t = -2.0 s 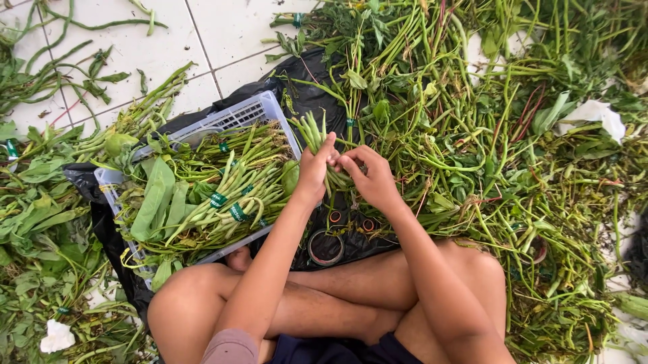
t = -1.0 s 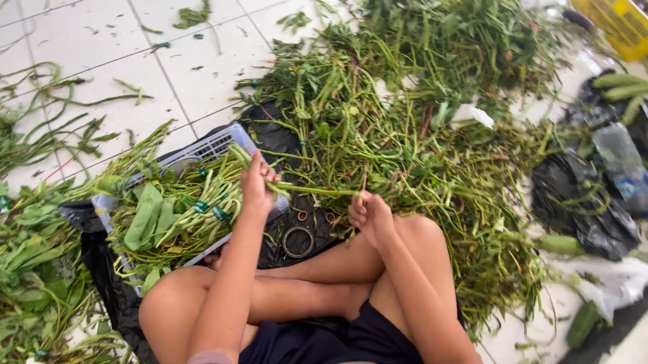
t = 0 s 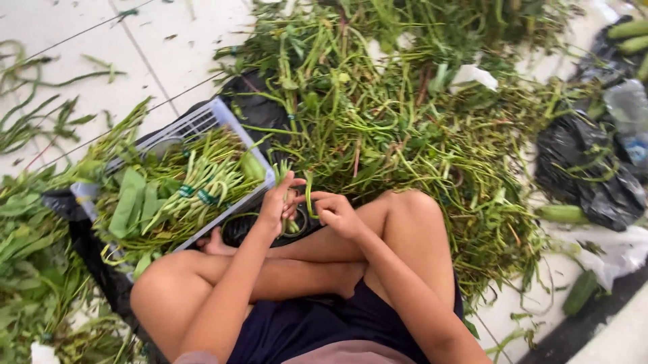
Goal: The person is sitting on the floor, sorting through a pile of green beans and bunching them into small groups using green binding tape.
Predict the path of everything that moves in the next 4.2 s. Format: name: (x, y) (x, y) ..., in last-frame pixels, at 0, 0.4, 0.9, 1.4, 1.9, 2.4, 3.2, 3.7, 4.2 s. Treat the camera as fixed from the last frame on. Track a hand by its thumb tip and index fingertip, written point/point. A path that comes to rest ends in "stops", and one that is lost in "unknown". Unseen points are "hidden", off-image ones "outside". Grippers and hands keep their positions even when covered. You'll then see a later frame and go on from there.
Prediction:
bunch of green beans: (285, 194) (295, 194) (273, 173) (289, 182) (290, 185) (289, 184) (290, 177) stops
single long green bean: (309, 196) (321, 183) (310, 169) (323, 173) (317, 172) (317, 167) (305, 164) (307, 169) (313, 173)
left hand: (290, 174)/(302, 184) (312, 183)/(315, 182) (288, 157)/(289, 160) (305, 171)/(306, 166) (298, 166)/(306, 168) (298, 166)/(307, 167) (303, 167)/(303, 166) (307, 165)/(305, 171) (306, 166)/(305, 172)
right hand: (321, 216)/(325, 226) (334, 185)/(342, 193) (332, 172)/(328, 175) (332, 165)/(323, 163) (318, 177)/(309, 175) (308, 192)/(305, 188) (316, 179)/(313, 188) stops

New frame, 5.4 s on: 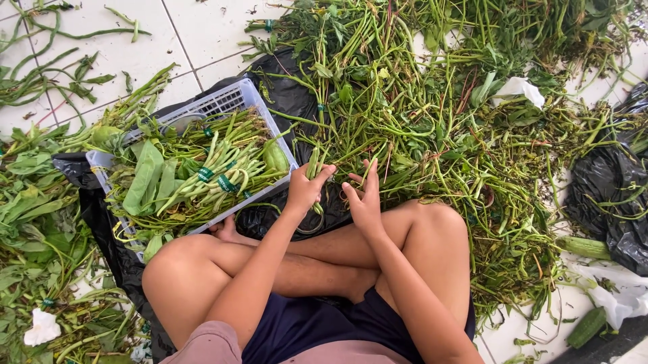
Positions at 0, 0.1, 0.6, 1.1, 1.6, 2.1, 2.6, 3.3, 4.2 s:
bunch of green beans: (315, 178) (315, 178) (314, 178) (312, 178) (323, 171) (392, 87) (401, 79) (390, 51) (304, 198)
left hand: (332, 169)/(328, 170) (332, 169)/(328, 170) (332, 170)/(327, 172) (330, 167)/(325, 172) (339, 163)/(335, 171) (407, 87)/(394, 92) (404, 86)/(394, 77) (411, 38)/(400, 55) (321, 183)/(320, 196)
right hand: (345, 184)/(377, 159) (345, 185)/(378, 159) (354, 185)/(378, 158) (349, 189)/(366, 161) (415, 118)/(412, 112) (403, 110)/(412, 98) (402, 105)/(405, 103) (408, 101)/(409, 97) (338, 175)/(340, 164)

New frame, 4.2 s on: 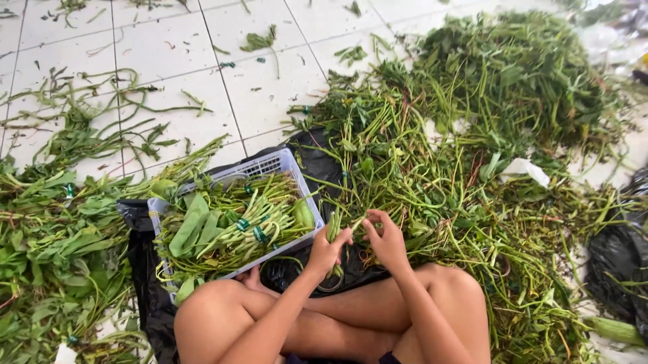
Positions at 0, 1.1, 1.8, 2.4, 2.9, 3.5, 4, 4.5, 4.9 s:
bunch of green beans: (334, 241) (346, 259) (336, 248) (326, 243) (337, 246) (333, 243) (328, 231) (324, 228) (321, 219)
left hand: (350, 228)/(349, 240) (360, 251)/(358, 264) (344, 231)/(340, 241) (336, 226)/(333, 233) (357, 241)/(349, 248) (349, 237)/(345, 242) (342, 223)/(339, 240) (336, 217)/(337, 234) (331, 213)/(328, 224)
right hand: (365, 222)/(366, 212) (355, 261)/(358, 228) (358, 245)/(327, 252) (351, 244)/(320, 250) (356, 244)/(326, 257) (338, 246)/(317, 258) (337, 243)/(320, 252) (340, 240)/(333, 258) (322, 262)/(324, 260)

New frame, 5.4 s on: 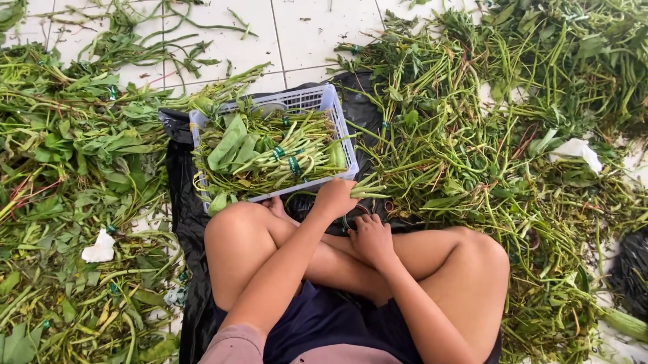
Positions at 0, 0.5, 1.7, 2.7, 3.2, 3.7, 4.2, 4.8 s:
bunch of green beans: (356, 192) (351, 187) (359, 198) (357, 197) (359, 196) (355, 193) (343, 184) (355, 188)
roll of green binding tape: (356, 219) (368, 212) (388, 208) (385, 208) (384, 208) (379, 206) (366, 204) (367, 212)
left hand: (357, 194)/(354, 187) (363, 188)/(355, 189) (377, 204)/(363, 205) (372, 203)/(361, 200) (373, 205)/(363, 201) (370, 199)/(360, 201) (353, 184)/(344, 186) (361, 170)/(359, 195)
right hand: (351, 232)/(357, 223) (377, 205)/(369, 215) (383, 199)/(386, 196) (382, 201)/(384, 198) (384, 203)/(383, 204) (390, 203)/(385, 205) (384, 204)/(383, 205) (377, 211)/(375, 212)

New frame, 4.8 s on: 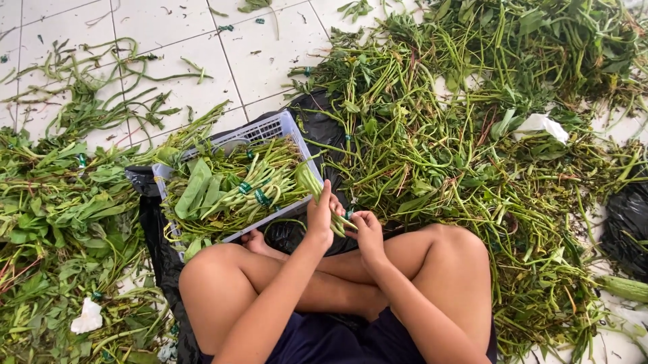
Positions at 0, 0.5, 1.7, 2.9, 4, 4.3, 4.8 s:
bunch of green beans: (324, 200) (334, 205) (344, 206) (318, 214) (311, 214) stops
roll of green binding tape: (346, 218) (357, 214) (360, 199) (339, 225) (330, 225) stops
left hand: (326, 181)/(330, 206) (336, 183)/(347, 210) (355, 197)/(359, 214) (329, 215)/(329, 222) (319, 210)/(323, 219) stops
right hand: (356, 215)/(355, 216) (368, 212)/(365, 213) (360, 209)/(358, 212) (338, 226)/(338, 227) (335, 222)/(333, 222) (327, 232)/(332, 222) (330, 225)/(334, 223)

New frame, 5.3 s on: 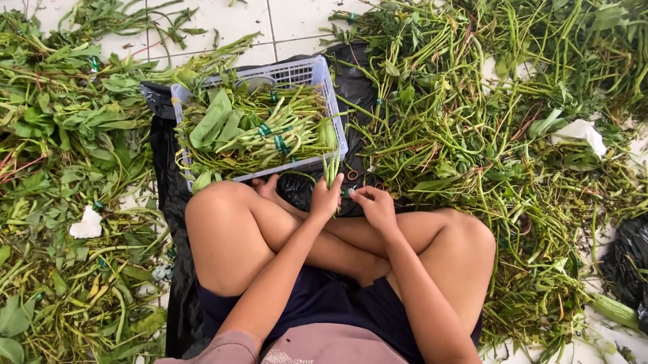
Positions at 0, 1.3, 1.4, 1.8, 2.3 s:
bunch of green beans: (331, 180) (338, 177) (341, 178) (346, 185) (346, 185)
left hand: (340, 175)/(339, 188) (351, 182)/(344, 190) (354, 185)/(346, 193) (356, 197)/(355, 194) (356, 194)/(355, 193)

